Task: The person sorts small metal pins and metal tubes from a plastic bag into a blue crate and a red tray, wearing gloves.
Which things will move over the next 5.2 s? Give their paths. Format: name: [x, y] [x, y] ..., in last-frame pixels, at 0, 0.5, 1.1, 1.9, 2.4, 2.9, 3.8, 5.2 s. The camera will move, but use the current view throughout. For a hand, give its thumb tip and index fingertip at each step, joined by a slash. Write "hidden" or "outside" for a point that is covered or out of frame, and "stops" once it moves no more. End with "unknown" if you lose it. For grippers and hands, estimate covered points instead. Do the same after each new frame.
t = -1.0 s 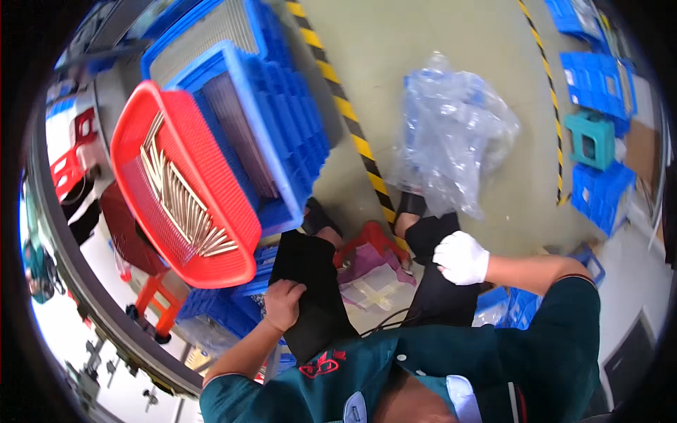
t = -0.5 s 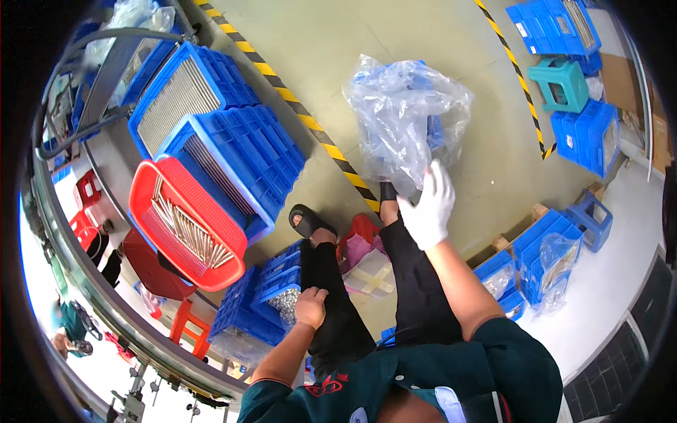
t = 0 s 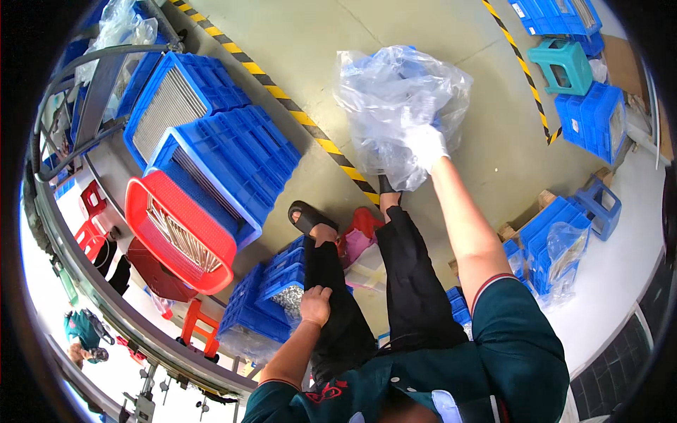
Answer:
large clear plastic bag: [402, 111] [414, 123] [399, 119] [434, 113] [427, 105] [415, 110] stops
left hand: [326, 296]/[329, 292] [334, 293]/[336, 290] [420, 167]/[436, 136] [445, 157]/[470, 143] [362, 151]/[359, 149] [394, 114]/[398, 114] [390, 148]/[386, 143] unknown
right hand: [411, 139]/[413, 139] [457, 140]/[458, 135] [444, 133]/[439, 128] [491, 120]/[481, 116] [495, 115]/[484, 104] [464, 204]/[466, 196] [403, 252]/[403, 246] unknown

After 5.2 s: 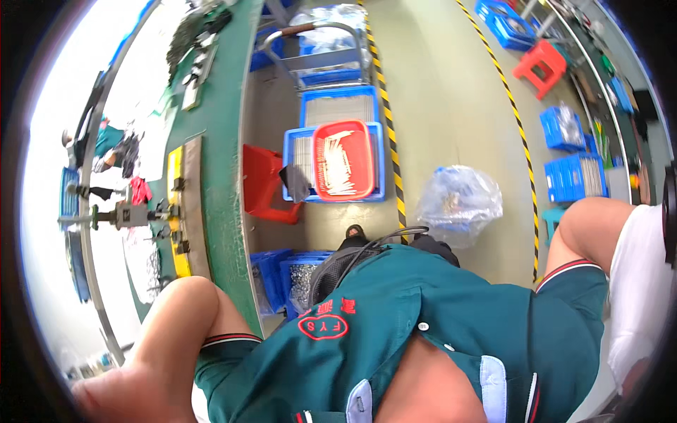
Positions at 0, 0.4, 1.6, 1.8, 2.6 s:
right hand: [640, 197]/[647, 163] [628, 129]/[621, 81] [314, 271]/[310, 262] [324, 270]/[327, 260] [321, 314]/[329, 300]

